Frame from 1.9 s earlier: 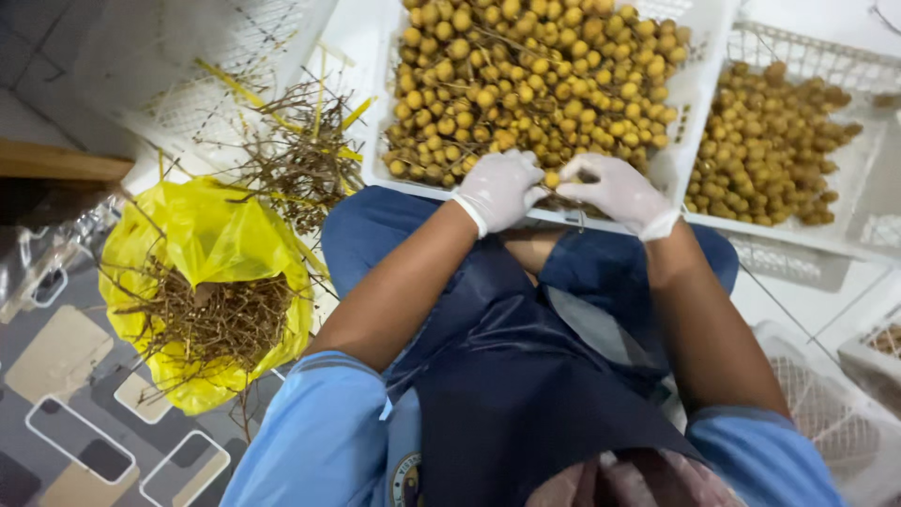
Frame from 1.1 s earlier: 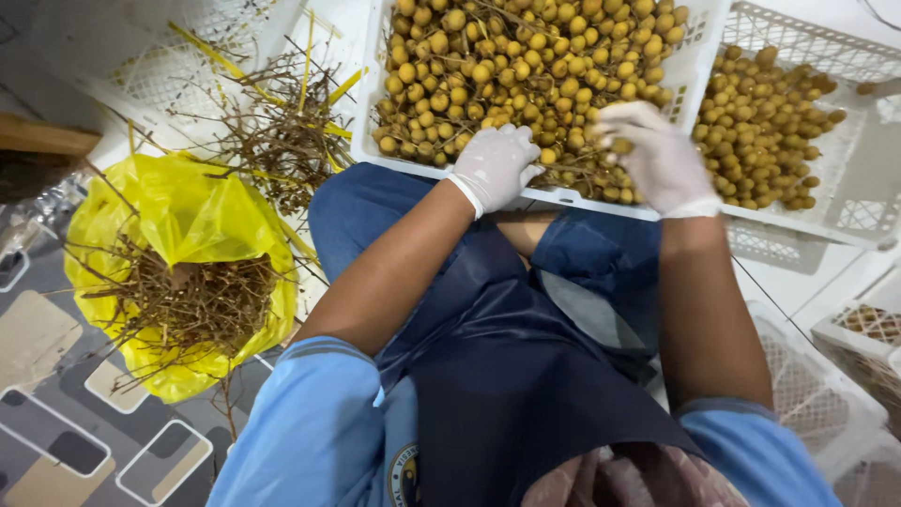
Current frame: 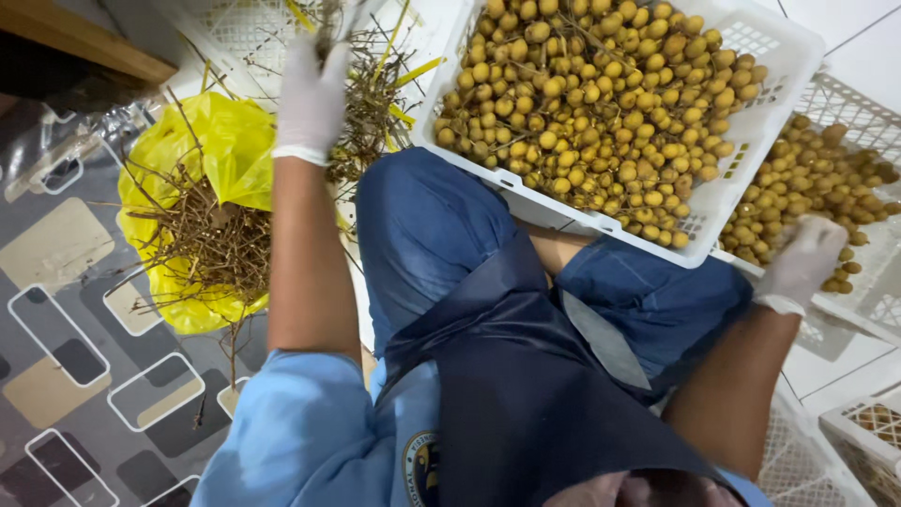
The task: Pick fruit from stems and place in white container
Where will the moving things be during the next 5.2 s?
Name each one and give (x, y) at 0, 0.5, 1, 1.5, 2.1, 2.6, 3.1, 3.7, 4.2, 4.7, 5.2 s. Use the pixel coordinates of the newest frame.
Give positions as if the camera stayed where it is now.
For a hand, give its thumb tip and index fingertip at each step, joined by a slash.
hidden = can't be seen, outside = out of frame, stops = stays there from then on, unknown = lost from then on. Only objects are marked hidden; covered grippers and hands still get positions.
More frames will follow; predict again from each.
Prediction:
large longan cluster on a branch: hidden hidden hidden hidden (686, 92) (615, 124) (587, 118) (592, 113) (601, 121) (610, 126) (649, 130)
left hand: (343, 47)/(343, 52) (337, 35)/(337, 29) (595, 55)/(642, 22) (619, 36)/(640, 20) (651, 50)/(680, 13) (599, 107)/(652, 70) (557, 136)/(552, 116) (603, 150)/(596, 135) (597, 151)/(589, 144) (597, 145)/(593, 142) (639, 125)/(641, 130)
right hand: (817, 219)/(812, 224) (706, 188)/(719, 172) (702, 196)/(709, 188) (708, 196)/(718, 194) (706, 188)/(709, 182) (657, 158)/(662, 129) (634, 142)/(644, 138) (601, 155)/(601, 137) (601, 157)/(612, 142) (631, 154)/(639, 142) (689, 132)/(643, 125)

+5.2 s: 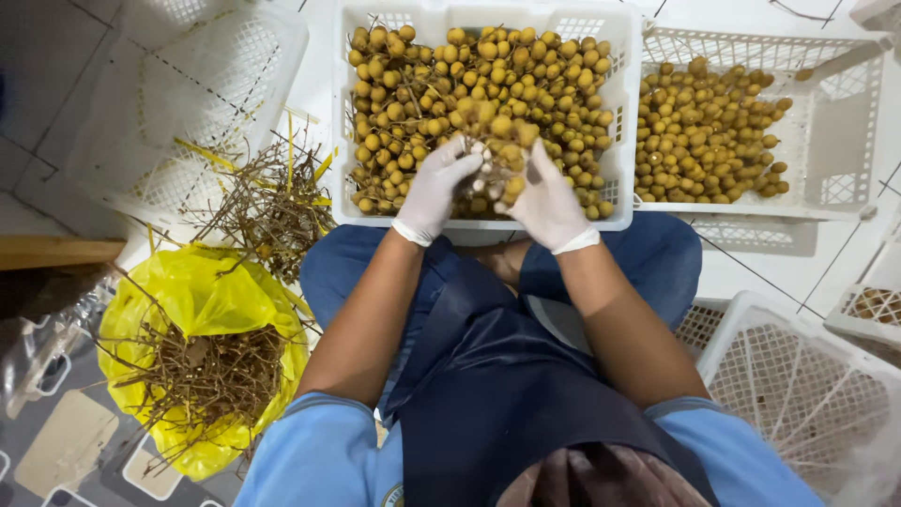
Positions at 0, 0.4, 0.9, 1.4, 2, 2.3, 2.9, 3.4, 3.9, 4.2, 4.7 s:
large longan cluster on a branch: (498, 144) (505, 167) (501, 159) (508, 170) (512, 166) (516, 166) (547, 175) (523, 177) (508, 162) (523, 167) (553, 162)
handful of longans: hidden hidden hidden hidden hidden hidden (591, 154) (716, 143) hidden hidden hidden
left hand: (487, 144)/(490, 147) (491, 172)/(486, 168) (497, 179)/(489, 186) (493, 179)/(487, 188) (509, 177)/(494, 182) (509, 180)/(497, 180) (542, 188)/(524, 191) (518, 187)/(496, 203) (502, 174)/(500, 183) (524, 183)/(519, 198) (559, 182)/(549, 191)
right hand: (533, 132)/(494, 141) (526, 150)/(500, 155) (504, 168)/(497, 168) (551, 144)/(520, 144) (521, 166)/(521, 161) (519, 161)/(526, 149) (576, 150)/(580, 131) (705, 147)/(715, 127) (522, 203)/(519, 185) (533, 197)/(524, 181) (563, 185)/(549, 177)

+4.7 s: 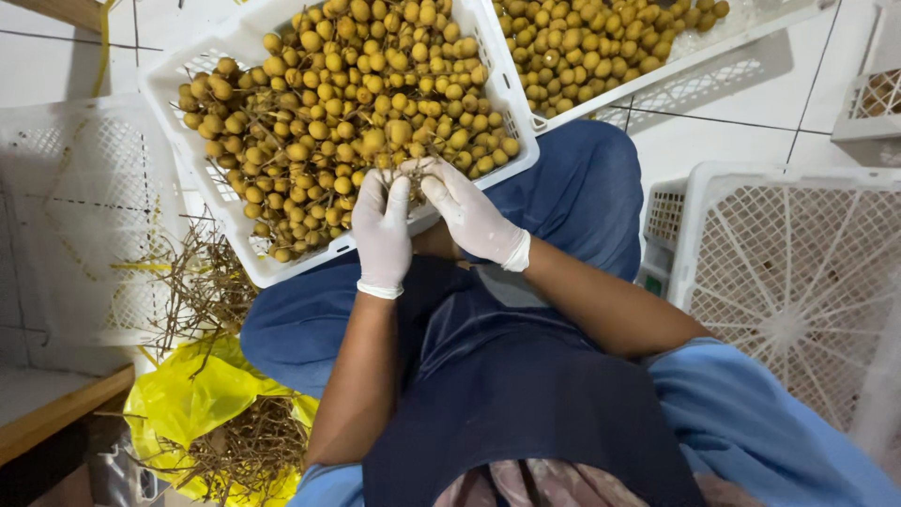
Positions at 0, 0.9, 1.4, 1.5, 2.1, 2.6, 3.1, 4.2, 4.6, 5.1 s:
large longan cluster on a branch: (394, 155) (283, 177) (280, 175) (279, 176) (283, 177) (276, 176) (276, 173) (289, 168) stops
left hand: (406, 176)/(405, 188) (284, 200)/(285, 204) (285, 199)/(289, 201) (284, 198)/(288, 205) (287, 197)/(291, 199) (275, 198)/(280, 198) (277, 194)/(284, 189) (290, 187)/(295, 192) (297, 187)/(301, 184) (296, 187)/(297, 181)
right hand: (418, 173)/(408, 166) (630, 70)/(604, 50) (584, 76)/(598, 57) (585, 76)/(596, 58) (582, 73)/(598, 52) (665, 14)/(673, 11) (686, 0)/outside (690, 27)/(695, 24) (626, 66)/(611, 29) (553, 83)/(533, 66)

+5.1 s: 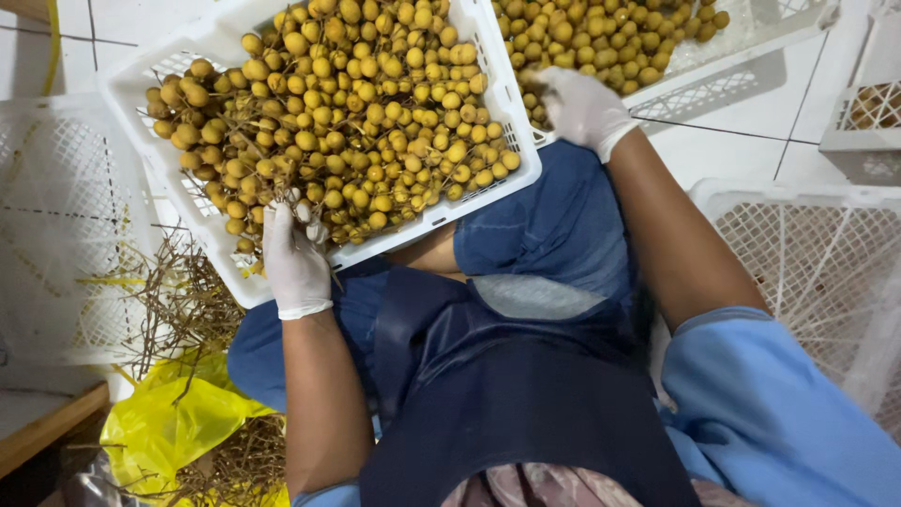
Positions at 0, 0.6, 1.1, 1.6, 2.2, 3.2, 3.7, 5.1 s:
large longan cluster on a branch: (276, 180) (269, 186) (283, 181) (393, 196) (408, 213) (396, 245) (222, 241) hidden
handful of longans: hidden hidden hidden hidden (439, 178) (454, 169) (535, 111) hidden
left hand: (283, 204)/(284, 196) (277, 210)/(280, 218) (306, 206)/(313, 211) (406, 226)/(403, 231) (397, 232)/(398, 237) (401, 241)/(397, 231) (222, 244)/(247, 232) (315, 213)/(320, 198)
right hand: (556, 92)/(534, 72) (598, 46)/(572, 7) (605, 53)/(587, 32) (414, 199)/(406, 179) (424, 189)/(429, 157) (443, 172)/(443, 156) (537, 89)/(529, 79) (353, 205)/(338, 194)

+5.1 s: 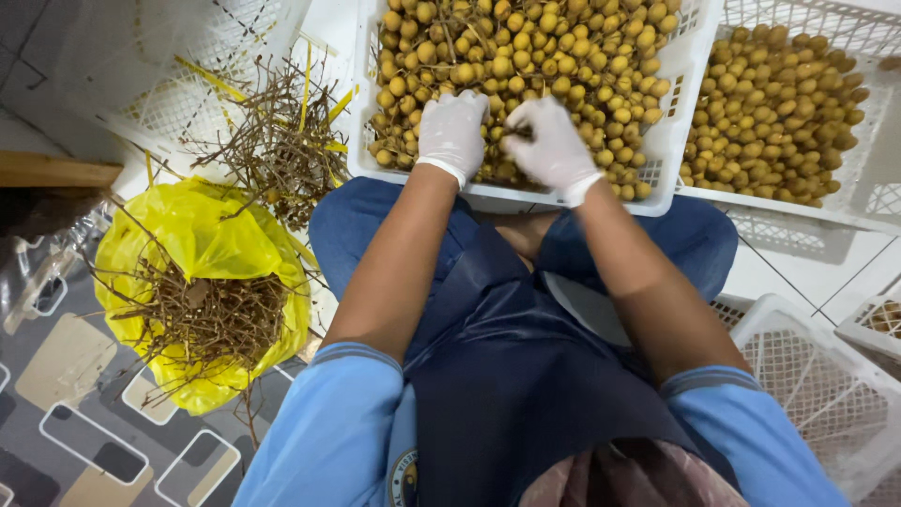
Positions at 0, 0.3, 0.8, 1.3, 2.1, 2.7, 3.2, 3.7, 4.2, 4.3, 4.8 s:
forked longan sprig: hidden hidden (539, 124) (550, 139) (562, 127) (565, 121) (534, 142) (548, 158) (583, 152) (593, 170) (583, 164)
round yellow longan: hidden hidden hidden hidden hidden hidden (558, 151) (560, 134) (601, 145) (613, 150) (783, 95)
left hand: (469, 130)/(483, 120) (483, 106)/(491, 91) (503, 111)/(517, 111) (508, 131)/(520, 136) (536, 113)/(541, 110) (575, 98)/(538, 110) (537, 120)/(521, 135) (545, 149)/(536, 166) (569, 155)/(563, 169) (589, 155)/(586, 175) (583, 127)/(586, 152)
right hand: (520, 141)/(515, 124) (527, 125)/(530, 107) (578, 117)/(573, 111) (592, 129)/(580, 132) (611, 127)/(596, 124) (616, 124)/(608, 129) (531, 150)/(543, 139) (571, 133)/(551, 126) (590, 153)/(593, 133) (604, 154)/(602, 131) (758, 105)/(770, 89)

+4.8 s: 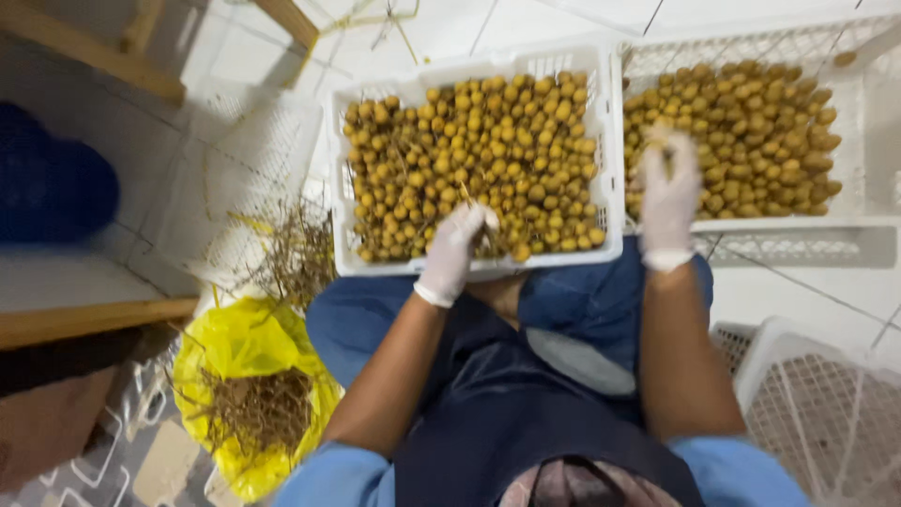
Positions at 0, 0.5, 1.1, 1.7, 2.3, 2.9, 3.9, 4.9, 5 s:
forked longan sprig: (496, 234) (474, 230) (442, 236) (376, 236) hidden hidden hidden hidden hidden
short longan twig: hidden hidden hidden hidden hidden (509, 206) (450, 234) (282, 266) hidden
pair of yellow longans: hidden (498, 239) (471, 241) (542, 185) hidden hidden hidden hidden hidden
left hand: (485, 206)/(496, 224) (442, 202)/(456, 218) (413, 217)/(429, 238) (374, 227)/(381, 233) (287, 251)/(295, 253) (513, 221)/(507, 201) (448, 254)/(442, 257) (296, 259)/(291, 260) (280, 258)/(262, 252)
right hand: (637, 151)/(644, 135) (510, 220)/(480, 222) (477, 221)/(459, 222) (547, 167)/(530, 171) (582, 180)/(573, 165) (508, 188)/(502, 166) (539, 205)/(521, 198) (646, 164)/(644, 144) (606, 166)/(602, 144)

